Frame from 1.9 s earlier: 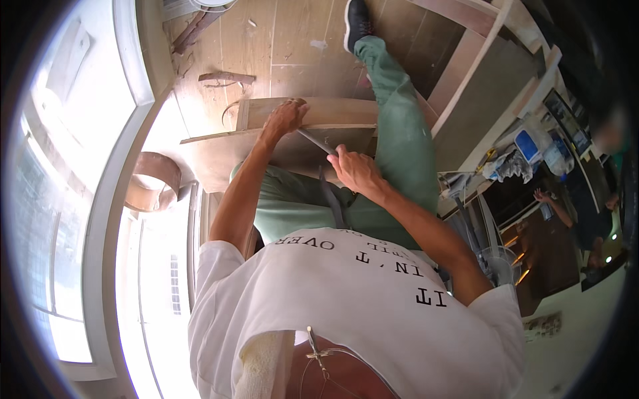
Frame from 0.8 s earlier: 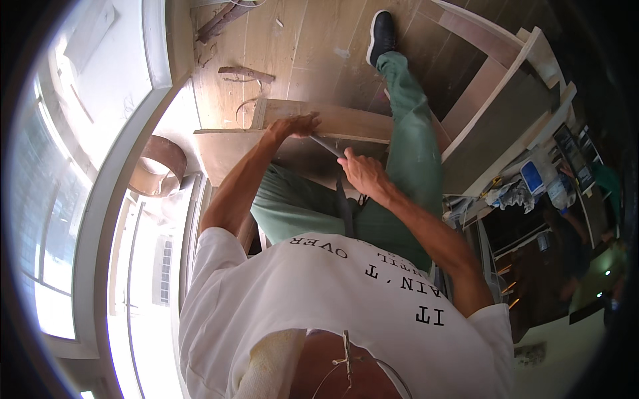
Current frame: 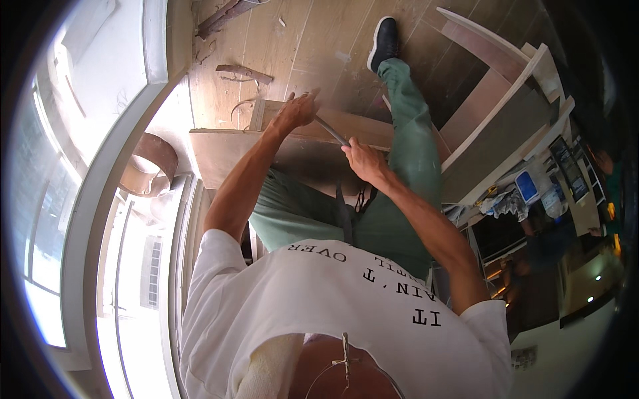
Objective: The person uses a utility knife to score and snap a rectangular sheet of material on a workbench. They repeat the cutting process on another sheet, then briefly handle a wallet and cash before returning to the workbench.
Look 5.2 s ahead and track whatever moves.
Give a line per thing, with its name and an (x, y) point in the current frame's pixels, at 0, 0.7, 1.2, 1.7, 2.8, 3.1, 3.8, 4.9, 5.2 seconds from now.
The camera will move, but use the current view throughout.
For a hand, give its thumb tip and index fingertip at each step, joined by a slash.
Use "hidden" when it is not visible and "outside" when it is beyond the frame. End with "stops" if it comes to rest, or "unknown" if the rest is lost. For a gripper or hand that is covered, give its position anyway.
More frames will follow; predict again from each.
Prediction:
grey-brown laminated panel: (295, 160) (255, 154) (246, 141) (237, 148) (281, 147) (270, 154) (250, 164) (240, 161) (240, 155)
metal file with wooden handle: (337, 137) (340, 125) (290, 100) (236, 70) (302, 82) (275, 92) (194, 143) (187, 120) (174, 98)
left hand: (316, 104)/(314, 94) (223, 125)/(211, 111) (207, 145)/(197, 137) (271, 200)/(265, 195) (312, 171)/(307, 178) (304, 167)/(303, 172) (292, 143)/(303, 148) (280, 142)/(289, 145) (267, 168)/(270, 182)
right hand: (344, 148)/(354, 143) (334, 135)/(339, 126) (285, 108)/(282, 105) (240, 83)/(240, 80) (277, 94)/(272, 78) (255, 109)/(251, 89) (198, 148)/(196, 141) (191, 122)/(193, 119) (177, 99)/(176, 87)

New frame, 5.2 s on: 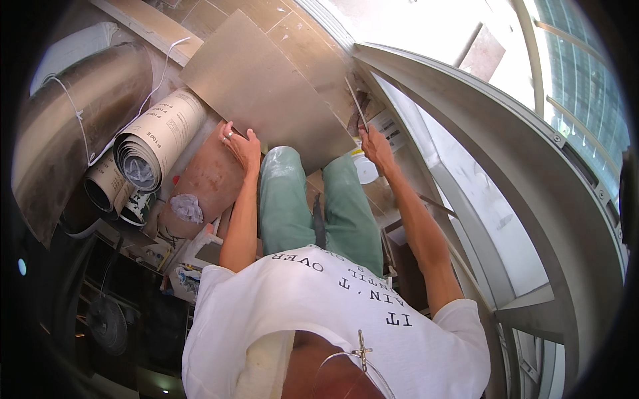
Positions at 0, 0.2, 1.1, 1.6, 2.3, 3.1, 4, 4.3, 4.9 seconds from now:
grey-brown laminated panel: (268, 98) (267, 92) (253, 80) (258, 76) (255, 77) (235, 122) (228, 208) stops
metal file with wooden handle: (363, 122) (356, 135) (353, 138) (338, 115) (358, 138) (327, 98) (301, 141) (243, 177) (203, 163)
left hand: (248, 129)/(231, 124) (239, 83)/(222, 75) (236, 74)/(223, 61) (234, 76)/(222, 63) (235, 78)/(224, 63) (254, 91)/(239, 75) (279, 202)/(269, 196) (260, 230)/(253, 224) (276, 279)/(278, 281)
right hand: (362, 132)/(366, 131) (352, 142)/(358, 141) (346, 145)/(352, 142) (337, 126)/(344, 123) (359, 148)/(365, 145) (331, 108)/(333, 104) (315, 137)/(318, 128) (254, 169)/(259, 163) (214, 148)/(208, 149)

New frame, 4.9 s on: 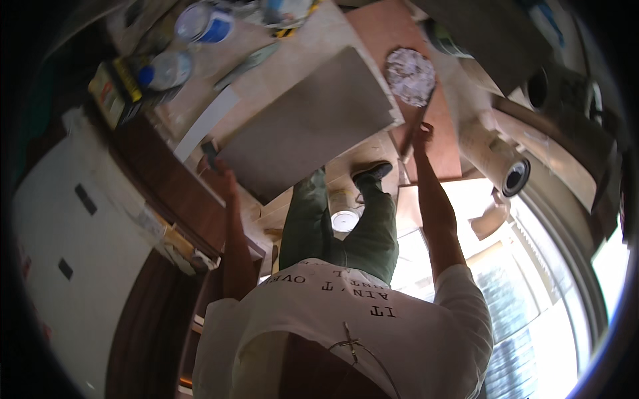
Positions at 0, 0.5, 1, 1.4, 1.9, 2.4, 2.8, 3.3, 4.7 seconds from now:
grey-brown laminated panel: (454, 204) (454, 198) (434, 192) (433, 190) (450, 202) (446, 196) (446, 191) stops
black sanding block: (211, 155) (190, 156) (269, 155) (430, 206) (437, 235) (432, 225) (464, 207) (452, 212) (473, 205)
left hand: (220, 158)/(208, 157) (195, 153)/(186, 157) (262, 146)/(241, 141) (423, 193)/(422, 185) (437, 226)/(431, 220) (441, 187)/(452, 185) stops
right hand: (417, 124)/(421, 121) (420, 182)/(426, 182) (402, 213)/(394, 215) (401, 214)/(392, 210) (428, 233)/(423, 222) (423, 222)/(422, 218) (454, 205)/(454, 198) (443, 209)/(442, 204) (465, 199)/(464, 195)

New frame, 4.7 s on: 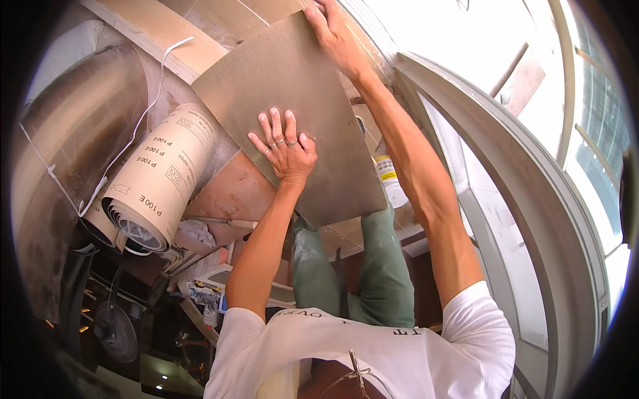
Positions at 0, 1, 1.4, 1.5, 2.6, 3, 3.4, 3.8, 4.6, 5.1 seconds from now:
grey-brown laminated panel: (295, 115) (303, 125) (306, 122) (301, 119) (306, 117) (303, 122) (305, 122) (305, 132) (310, 136) (330, 143)
black sanding block: (318, 10) (391, 162) (342, 93) (395, 166) (345, 93) (352, 105) (361, 112) (427, 191) (419, 193) (409, 200)
left hand: (300, 136)/(288, 113) (291, 125)/(274, 103) (289, 124)/(272, 104) (288, 126)/(271, 106) (290, 126)/(273, 105) (291, 125)/(275, 103) (291, 125)/(275, 103) (291, 127)/(274, 106) (268, 96)/(254, 77) (257, 69)/(227, 52)
right hand: (315, 33)/(317, 15) (398, 167)/(394, 150) (357, 108)/(350, 89) (394, 158)/(387, 140) (364, 120)/(357, 100) (374, 129)/(368, 109) (378, 134)/(372, 117) (422, 191)/(423, 178) (406, 199)/(417, 185) (410, 195)/(408, 188)

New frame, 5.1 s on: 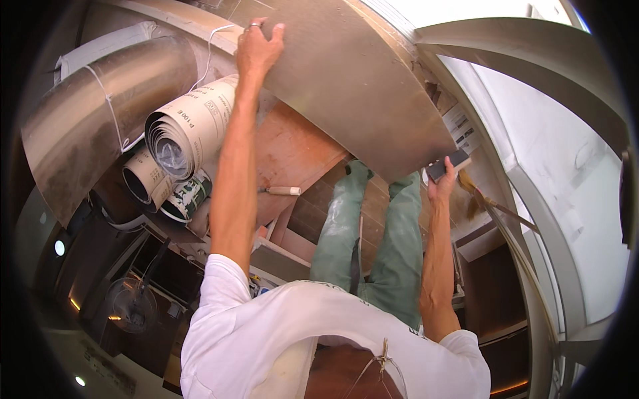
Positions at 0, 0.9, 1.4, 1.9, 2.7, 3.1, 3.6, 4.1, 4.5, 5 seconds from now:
grey-brown laminated panel: (349, 85) (326, 124) (337, 114) (340, 109) (334, 109) (337, 108) (337, 108) (340, 109) (343, 111) (346, 118)
black sanding block: (447, 166) (405, 61) (420, 118) (400, 85) (415, 54) (383, 44) (375, 41) (404, 90) (382, 24) (449, 176)
left hand: (281, 28)/(259, 22) (255, 172)/(247, 171) (340, 60)/(336, 50) (344, 62)/(343, 54) (346, 63)/(348, 56) (345, 63)/(346, 55) (345, 64)/(347, 56) (342, 62)/(344, 55) (341, 58)/(343, 51) (380, 39)/(370, 40)
right hand: (447, 159)/(445, 154) (397, 64)/(402, 54) (424, 119)/(425, 113) (400, 87)/(403, 79) (415, 49)/(411, 51) (380, 47)/(380, 40) (383, 52)/(384, 40) (404, 95)/(404, 80) (385, 31)/(381, 23) (454, 164)/(454, 156)

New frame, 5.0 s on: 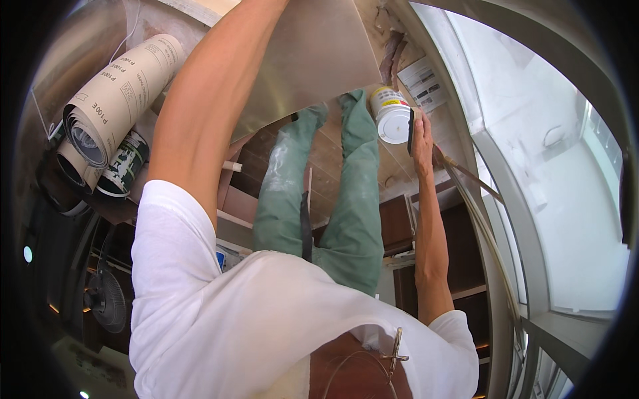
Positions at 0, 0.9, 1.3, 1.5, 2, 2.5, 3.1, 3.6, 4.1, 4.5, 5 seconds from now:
grey-brown laminated panel: (295, 60) (287, 60) (281, 58) (278, 64) (260, 63) (254, 69) (253, 69) (262, 77) (259, 79) (243, 78) (232, 95)
black sanding block: (412, 132) (388, 118) (402, 97) (414, 54) outside outside outside (331, 31) stops
left hand: outside outside outside outside outside (264, 0)/outside (267, 4)/outside (266, 1)/outside outside outside (289, 167)/(283, 162)
right hand: (420, 120)/(419, 110) (396, 112)/(398, 100) (411, 87)/(412, 74) (426, 41)/(417, 34) outside outside outside outside outside outside (302, 122)/(291, 92)

